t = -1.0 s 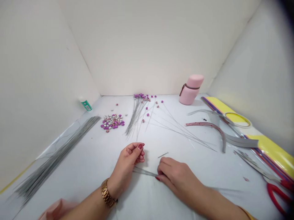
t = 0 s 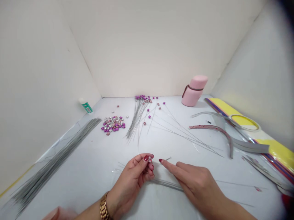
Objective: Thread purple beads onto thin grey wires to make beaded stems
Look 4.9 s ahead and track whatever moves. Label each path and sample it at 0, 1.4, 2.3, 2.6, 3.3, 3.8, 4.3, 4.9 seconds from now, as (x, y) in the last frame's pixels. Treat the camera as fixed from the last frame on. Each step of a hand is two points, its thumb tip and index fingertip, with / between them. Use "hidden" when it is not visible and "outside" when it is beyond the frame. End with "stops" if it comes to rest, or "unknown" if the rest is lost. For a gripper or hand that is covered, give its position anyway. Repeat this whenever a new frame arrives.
short metal pin: (167, 159) (167, 159) (167, 159) (167, 159) (164, 165) (165, 169) (163, 172) (165, 172)
pink patterned star bead: (150, 159) (159, 172) (132, 129) (147, 120) stops
thin grey wire: (202, 178) (217, 186) (180, 145) (186, 136) stops
purple star bead: hidden hidden hidden hidden hidden (144, 155) (152, 161) (152, 161)
left hand: (148, 157)/(154, 157) (160, 171)/(162, 171) (124, 138)/(124, 131) (112, 133)/(114, 126) (125, 129)/(129, 130) (144, 151)/(147, 151) (150, 159)/(154, 158) (151, 159)/(154, 158)
right hand: (177, 171)/(161, 162) (172, 176)/(165, 179) (190, 147)/(182, 148) (190, 140)/(186, 138) (169, 161)/(169, 167) (169, 170)/(169, 169) (168, 167)/(170, 174) (183, 179)/(176, 182)

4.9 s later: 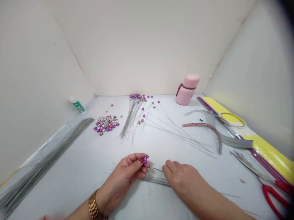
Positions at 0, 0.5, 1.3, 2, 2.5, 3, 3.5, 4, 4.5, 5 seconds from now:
short metal pin: (158, 170) (160, 169) (156, 172) (156, 173) (156, 175) (156, 178) (156, 177) (156, 179) (156, 176) (160, 157)
purple star bead: (146, 161) (148, 164) (151, 169) (151, 170) (152, 172) (153, 175) (153, 175) (150, 171) (148, 168) (141, 158)
left hand: (144, 159)/(147, 157) (148, 163)/(152, 162) (150, 166)/(153, 167) (152, 166)/(157, 169) (155, 170)/(157, 172) (155, 173)/(157, 178) (156, 173)/(156, 180) (157, 175)/(158, 181) (148, 164)/(151, 169) (141, 156)/(144, 156)
right hand: (176, 176)/(169, 180) (175, 172)/(170, 177) (162, 174)/(156, 177) (165, 178)/(162, 187) (166, 179)/(163, 187) (166, 183)/(161, 190) (167, 184)/(156, 184) (163, 183)/(158, 192) (159, 176)/(159, 187) (161, 176)/(160, 176)

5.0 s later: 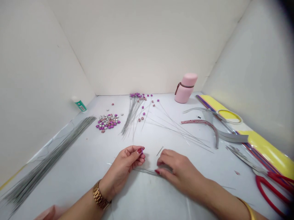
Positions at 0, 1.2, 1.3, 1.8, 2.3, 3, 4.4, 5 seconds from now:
purple star bead: (142, 152) (127, 138) (127, 137) (131, 142) (132, 145) (146, 156) (147, 158) (143, 114)
thin grey wire: hidden (161, 163) (161, 163) (159, 169) (173, 169) (194, 168) (192, 167) (179, 131)
left hand: (142, 150)/(144, 150) (125, 139)/(127, 135) (124, 138)/(127, 134) (130, 141)/(133, 139) (131, 144)/(133, 141) (144, 154)/(148, 153) (147, 156)/(149, 156) (116, 133)/(117, 128)
right hand: (160, 169)/(159, 169) (164, 162)/(165, 169) (165, 162)/(165, 169) (162, 168)/(157, 173) (164, 171)/(152, 167) (168, 166)/(154, 162) (165, 161)/(159, 158) (183, 134)/(179, 133)

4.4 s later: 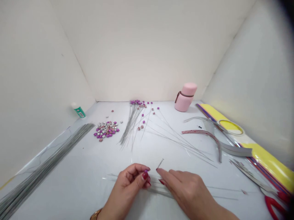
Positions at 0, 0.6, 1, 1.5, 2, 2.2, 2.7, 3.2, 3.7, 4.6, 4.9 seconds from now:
short metal pin: (160, 163) (160, 163) (160, 163) (160, 166) (160, 166) (160, 169) (155, 177) (154, 179) (154, 181) (154, 182) (155, 183)
purple star bead: (146, 172) (143, 122) stops
thin grey wire: (195, 185) (180, 142) stops
pink patterned star bead: hidden hidden hidden (130, 156) (143, 168) (145, 170) (148, 174) (148, 175) (151, 178) stops
left hand: (147, 171)/(149, 170) (114, 143)/(116, 137) (100, 139)/(102, 135) (131, 152)/(135, 154) (144, 166)/(147, 167) (145, 168)/(149, 169) (149, 172)/(152, 175) (149, 173)/(153, 177) (150, 174)/(155, 179) (152, 175)/(154, 179) (152, 178)/(154, 181)
right hand: (166, 177)/(159, 173) (185, 146)/(181, 144) (171, 162)/(165, 156) (164, 164)/(165, 170) (166, 165)/(163, 167) (165, 170)/(161, 173) (164, 182)/(157, 185) (162, 184)/(155, 191) (161, 185)/(151, 188) (163, 186)/(155, 193) (164, 189)/(159, 193)

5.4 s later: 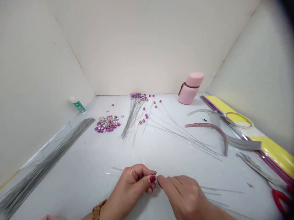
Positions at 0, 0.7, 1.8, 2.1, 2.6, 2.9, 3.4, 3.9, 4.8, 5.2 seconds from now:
short metal pin: (156, 178) (158, 182) (160, 165) stops
pink patterned star bead: hidden hidden (143, 162) (143, 162) (129, 147) (119, 141) (147, 165) stops
thin grey wire: hidden hidden hidden hidden (165, 170) (169, 169) (197, 175) (207, 179) (208, 180) (208, 182)
left hand: (155, 175)/(156, 181) (157, 182)/(162, 189) (144, 160)/(147, 163) (143, 159)/(145, 162) (128, 148)/(131, 146) (117, 143)/(119, 141) (144, 164)/(149, 165) stops
right hand: (164, 188)/(159, 193) (159, 182)/(157, 195) (163, 175)/(162, 175) (162, 180)/(162, 184) (168, 169)/(165, 175) (168, 170)/(166, 175) (161, 180)/(161, 186) (175, 176)/(159, 170) (174, 175)/(160, 170) (173, 175)/(158, 170)

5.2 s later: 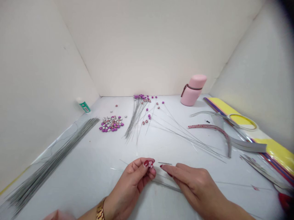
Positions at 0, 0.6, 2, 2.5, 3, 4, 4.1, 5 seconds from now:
short metal pin: (165, 163) (165, 163) (163, 165) (162, 168) (163, 163) (161, 164) (161, 164) (161, 168)
pink patterned star bead: (150, 164) (156, 172) (147, 125) stops
thin grey wire: (211, 181) (212, 182) (188, 145) stops
purple star bead: hidden hidden hidden (131, 142) (147, 157) (153, 171) (154, 171) (159, 174)
left hand: (149, 161)/(154, 163) (157, 169)/(159, 171) (116, 133)/(119, 129) (128, 140)/(132, 138) (145, 157)/(147, 154) (155, 174)/(157, 170) (155, 174)/(156, 172) (157, 175)/(166, 174)
right hand: (176, 173)/(161, 168) (175, 176)/(164, 175) (168, 167)/(166, 168) (166, 167)/(167, 171) (168, 163)/(168, 170) (167, 168)/(166, 174) (166, 168)/(166, 174) (160, 171)/(163, 179)

